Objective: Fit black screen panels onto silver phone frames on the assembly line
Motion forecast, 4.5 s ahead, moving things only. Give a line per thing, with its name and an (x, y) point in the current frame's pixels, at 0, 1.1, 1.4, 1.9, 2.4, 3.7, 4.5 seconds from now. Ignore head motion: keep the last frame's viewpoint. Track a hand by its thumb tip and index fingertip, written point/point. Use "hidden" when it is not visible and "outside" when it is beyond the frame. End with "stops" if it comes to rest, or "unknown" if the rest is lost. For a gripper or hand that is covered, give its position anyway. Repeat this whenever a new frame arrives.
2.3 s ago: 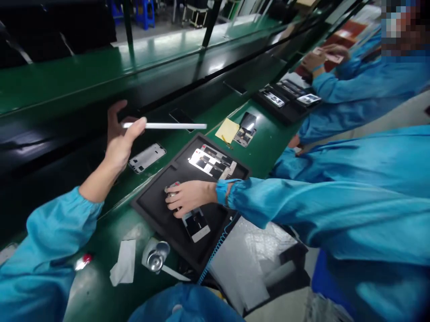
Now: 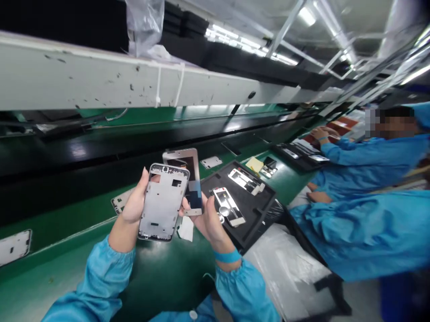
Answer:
silver phone frame: (163, 202) (169, 192) (167, 191) (177, 197) (173, 202) (189, 227) (169, 199)
black screen panel: (187, 179) (201, 217) (202, 216) (187, 196) (188, 200) (189, 227) (169, 199)
left hand: (147, 167)/(186, 182) (149, 164)/(161, 150) (151, 166)/(160, 152) (177, 181)/(171, 164) (169, 186)/(166, 166) (184, 184)/(210, 196) (136, 163)/(161, 165)
right hand: (195, 193)/(177, 199) (203, 252)/(198, 209) (204, 252)/(198, 209) (184, 225)/(187, 186) (186, 234)/(185, 189) (218, 194)/(195, 215) (192, 221)/(189, 243)

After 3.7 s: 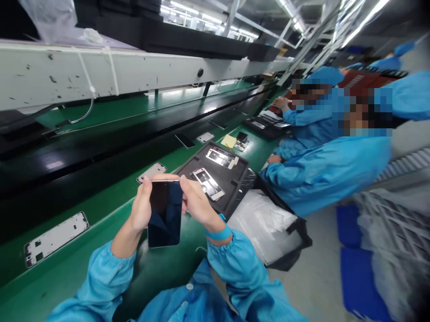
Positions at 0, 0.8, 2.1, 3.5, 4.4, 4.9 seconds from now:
silver phone frame: (165, 212) (146, 192) (200, 137) stops
black screen panel: (165, 212) (146, 192) (200, 137) stops
silver phone frame: (152, 173) (152, 173) hidden (215, 193) (129, 188) (152, 200)
black screen panel: (208, 183) (208, 183) (204, 183) (216, 164) (137, 155) (172, 168)
left hand: (147, 174)/(178, 180) (100, 163)/(130, 160) (193, 124)/(187, 124) (202, 155)/(217, 161) (99, 155)/(136, 148) (125, 166)/(167, 159)
right hand: (182, 176)/(170, 200) (167, 206)/(171, 227) (206, 190)/(212, 182) (225, 169)/(216, 169) (143, 204)/(146, 206) (194, 176)/(171, 181)

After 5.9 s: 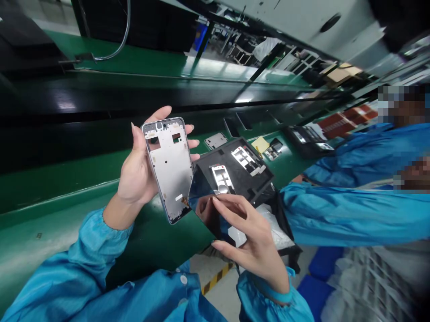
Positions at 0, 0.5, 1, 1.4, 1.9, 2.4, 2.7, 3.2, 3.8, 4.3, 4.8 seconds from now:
silver phone frame: (170, 170) (171, 177) (183, 179) (182, 183) (184, 194) (181, 175) (181, 182) (197, 218) (167, 169) (158, 151) (164, 138)
black screen panel: (207, 204) (197, 199) (199, 176) (194, 173) (197, 187) (184, 176) (181, 182) (197, 218) (167, 169) (158, 151) (164, 138)
left hand: (129, 109)/(169, 104) (141, 124)/(173, 118) (179, 148)/(184, 131) (181, 160)/(191, 138) (180, 205)/(199, 147) (175, 145)/(186, 127) (180, 139)/(193, 134) (216, 169)/(223, 178) (139, 115)/(166, 126) (131, 111)/(153, 118) (177, 109)/(169, 105)
right hand: (210, 241)/(212, 198) (200, 238)/(202, 199) (197, 229)/(203, 180) (188, 216)/(201, 168) (193, 247)/(217, 184) (180, 202)/(194, 168) (193, 192)/(199, 160) (240, 179)/(211, 201) (189, 203)/(190, 222) (178, 188)/(168, 198) (222, 182)/(229, 179)

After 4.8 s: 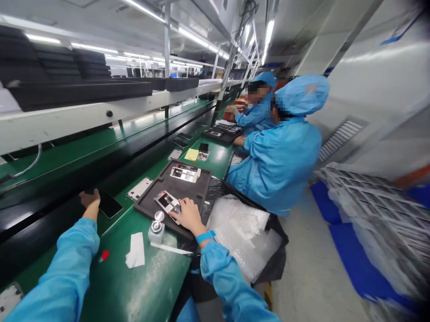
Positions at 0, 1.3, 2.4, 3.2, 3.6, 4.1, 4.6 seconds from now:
silver phone frame: (109, 205) hidden (96, 205) stops
black screen panel: (109, 205) hidden (96, 205) stops
silver phone frame: (140, 189) (167, 148) (117, 237) (48, 293) (66, 314) (57, 312) (64, 261)
black screen panel: (169, 205) (180, 202) (102, 222) (39, 243) (83, 256) (130, 251) (101, 279)
left hand: (102, 180)/(96, 180) (168, 144)/(165, 143) (100, 258)/(119, 217) outside/(57, 224) outside/(68, 243) outside/(31, 239) outside/(24, 216)
right hand: (170, 212)/(177, 204) (184, 203)/(186, 204) (109, 223)/(111, 209) unknown

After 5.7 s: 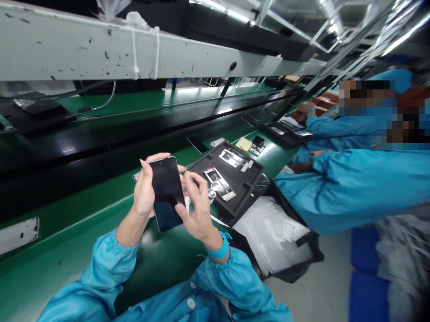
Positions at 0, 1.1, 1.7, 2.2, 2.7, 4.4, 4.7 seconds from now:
silver phone frame: (167, 193) (158, 187) (173, 169) (208, 138) hidden (212, 135) (212, 135)
black screen panel: (167, 193) (158, 187) (173, 169) (208, 138) hidden (212, 135) (212, 135)
silver phone frame: (110, 192) (110, 192) (110, 192) hidden hidden (242, 113) (204, 146)
black screen panel: (219, 184) (219, 184) (219, 184) (218, 178) (214, 178) (215, 186) (232, 180)
left hand: (147, 158)/(171, 156) (133, 145)/(143, 148) (133, 142)/(151, 141) (216, 112)/(209, 112) (216, 130)/(210, 123) (245, 112)/(236, 97) (216, 110)/(213, 110)
right hand: (179, 198)/(176, 171) (177, 206)/(180, 226) (171, 196)/(175, 213) (220, 179)/(224, 174) (215, 187)/(222, 177) (218, 190)/(228, 186) (232, 179)/(234, 188)

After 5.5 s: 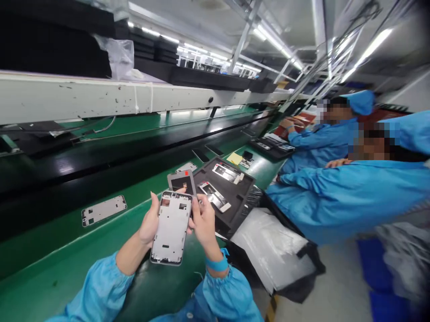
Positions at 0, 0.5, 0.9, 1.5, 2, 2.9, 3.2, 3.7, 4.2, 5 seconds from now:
silver phone frame: (171, 227) (175, 205) (133, 193) (142, 220) (143, 203) (137, 199) (150, 204) (145, 199) (161, 229) (144, 204)
black screen panel: (183, 187) (174, 184) (125, 166) (150, 176) (179, 201) (160, 216) (153, 202) (137, 198) (161, 225) (145, 201)
left hand: (154, 190)/(187, 191) (176, 215)/(183, 188) (104, 171)/(142, 169) (108, 177)/(152, 168) (112, 172)/(134, 164) (111, 178)/(121, 169) (138, 188)/(136, 176) (131, 183)/(138, 172) (152, 185)/(169, 192) (124, 171)/(133, 174)
right hand: (193, 196)/(187, 198) (183, 173)/(182, 173) (160, 201)/(164, 207) (186, 189)/(165, 193) (187, 224)/(177, 205) (173, 243)/(164, 212) (158, 232)/(160, 193) (140, 227)/(144, 197) (173, 189)/(170, 210) (155, 234)/(166, 254)

